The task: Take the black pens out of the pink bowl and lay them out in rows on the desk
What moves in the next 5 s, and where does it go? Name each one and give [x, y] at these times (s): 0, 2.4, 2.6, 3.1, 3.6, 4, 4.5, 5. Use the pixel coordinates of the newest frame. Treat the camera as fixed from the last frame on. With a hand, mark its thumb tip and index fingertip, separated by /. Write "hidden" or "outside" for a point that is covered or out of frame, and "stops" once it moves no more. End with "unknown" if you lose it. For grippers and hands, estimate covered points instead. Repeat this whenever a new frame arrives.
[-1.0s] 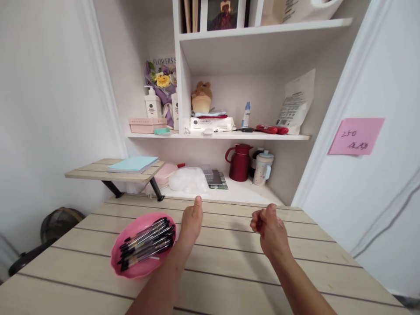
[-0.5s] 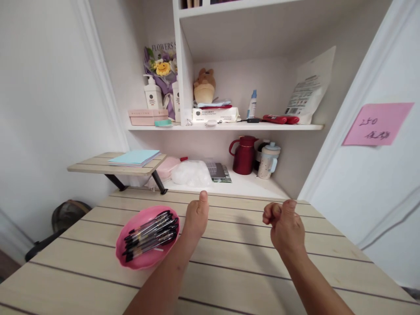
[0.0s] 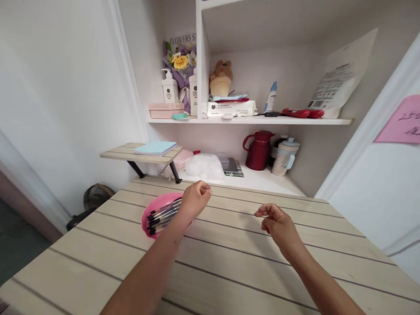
black pen: hidden [265, 280] [268, 280] [266, 279] [265, 280] [264, 280] [264, 276] [258, 253]
clear and black pen cap: hidden [273, 256] [276, 255] [289, 263] [287, 249] [287, 251] [292, 253] [277, 258]
left hand: [209, 192]/[208, 192] [279, 266]/[270, 267] [280, 266]/[272, 268] [274, 261]/[275, 269] [274, 260]/[275, 268] [272, 260]/[275, 268] [272, 262]/[277, 270] [252, 238]/[254, 238]

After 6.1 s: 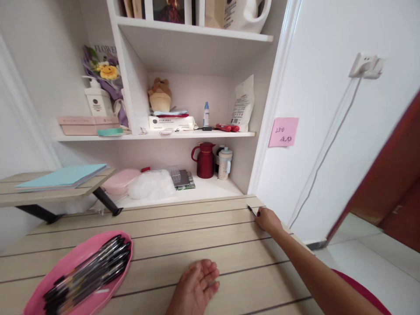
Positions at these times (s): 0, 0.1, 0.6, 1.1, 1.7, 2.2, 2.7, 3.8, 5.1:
clear and black pen cap: hidden hidden hidden hidden hidden [267, 221] [269, 221] [262, 215] [261, 215]
right hand: [259, 219]/[258, 219] [259, 218]/[259, 219] [260, 210]/[260, 212] [259, 209]/[259, 211] [265, 216]/[263, 218] [267, 209]/[265, 210] [276, 227]/[275, 228] [272, 223]/[270, 220] [268, 222]/[268, 223]

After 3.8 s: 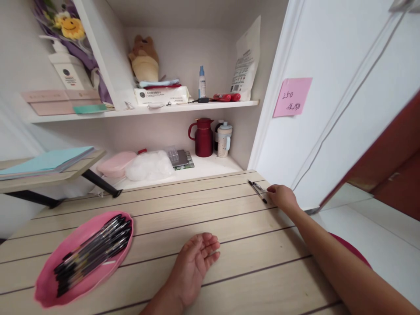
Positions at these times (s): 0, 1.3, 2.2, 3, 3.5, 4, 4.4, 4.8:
black pen: hidden hidden hidden hidden [88, 240] [208, 296] [211, 294] [210, 293]
clear and black pen cap: hidden hidden hidden hidden [102, 226] [210, 265] [215, 263] [233, 244]
left hand: [201, 238]/[209, 238] [202, 238]/[209, 237] [201, 238]/[209, 238] [87, 259]/[95, 251] [88, 253]/[95, 248] [218, 276]/[216, 279] [219, 278]/[221, 266] [218, 288]/[220, 266]
right hand: [270, 195]/[268, 192] [265, 194]/[266, 195] [273, 194]/[272, 196] [273, 277]/[276, 285] [267, 274]/[267, 274] [206, 240]/[207, 252] [212, 234]/[212, 244] [229, 226]/[232, 235]

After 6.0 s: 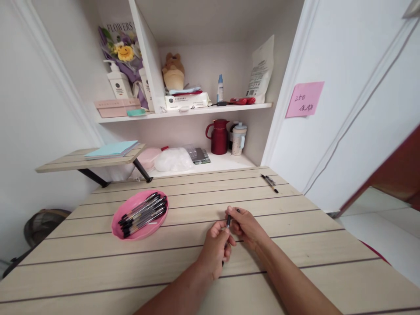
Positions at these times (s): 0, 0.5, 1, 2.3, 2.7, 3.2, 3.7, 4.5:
black pen: [226, 236] [227, 236] [226, 237] [219, 227] [221, 224] [257, 182] stops
clear and black pen cap: [238, 211] [239, 211] [241, 212] hidden hidden hidden hidden [254, 191]
left hand: [231, 227]/[231, 228] [231, 227]/[231, 228] [231, 228]/[231, 228] [217, 219]/[216, 218] [218, 219]/[218, 214] [222, 221]/[225, 216] stops
right hand: [229, 209]/[230, 217] [229, 209]/[231, 216] [230, 210]/[228, 215] [225, 233]/[230, 233] [229, 234]/[231, 236] [263, 188]/[263, 188] [264, 187]/[264, 187] [253, 193]/[254, 195]

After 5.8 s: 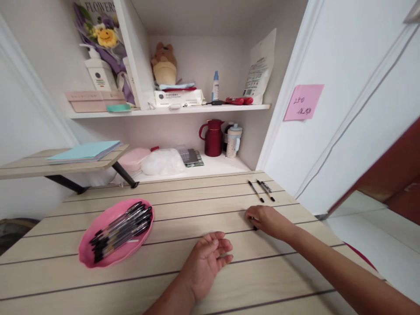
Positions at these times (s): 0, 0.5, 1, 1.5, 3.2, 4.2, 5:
clear and black pen cap: [253, 224] [246, 224] [262, 183] [256, 183] [258, 187] stops
left hand: [217, 242]/[222, 236] [217, 242]/[222, 236] [218, 241]/[222, 236] [217, 241]/[221, 236] [217, 241]/[222, 236] [114, 231]/[118, 231] [209, 248]/[206, 244]
right hand: [253, 220]/[251, 224] [256, 228]/[255, 229] [266, 189]/[265, 189] [260, 187]/[259, 186] [265, 191]/[265, 193] [240, 272]/[243, 283] [223, 217]/[210, 217]

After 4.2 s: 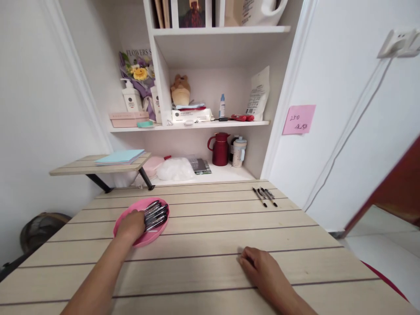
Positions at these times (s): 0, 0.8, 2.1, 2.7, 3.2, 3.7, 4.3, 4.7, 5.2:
black pen: hidden [212, 231] [220, 248] [223, 249] [223, 251] [224, 253] stops
clear and black pen cap: hidden [218, 212] [224, 229] [230, 219] [247, 219] [290, 227] [296, 224] [296, 222] [296, 217]
left hand: [141, 219]/[143, 220] [217, 231]/[215, 230] [228, 237]/[225, 242] [230, 242]/[233, 241] [230, 245]/[234, 242] [232, 246]/[235, 243] stops
right hand: [244, 259]/[246, 269] [229, 209]/[219, 210] [221, 214]/[219, 224] [232, 209]/[227, 216] [247, 214]/[249, 218] [294, 230]/[292, 229] [296, 226]/[299, 230] [296, 224]/[298, 226] [293, 219]/[297, 220]

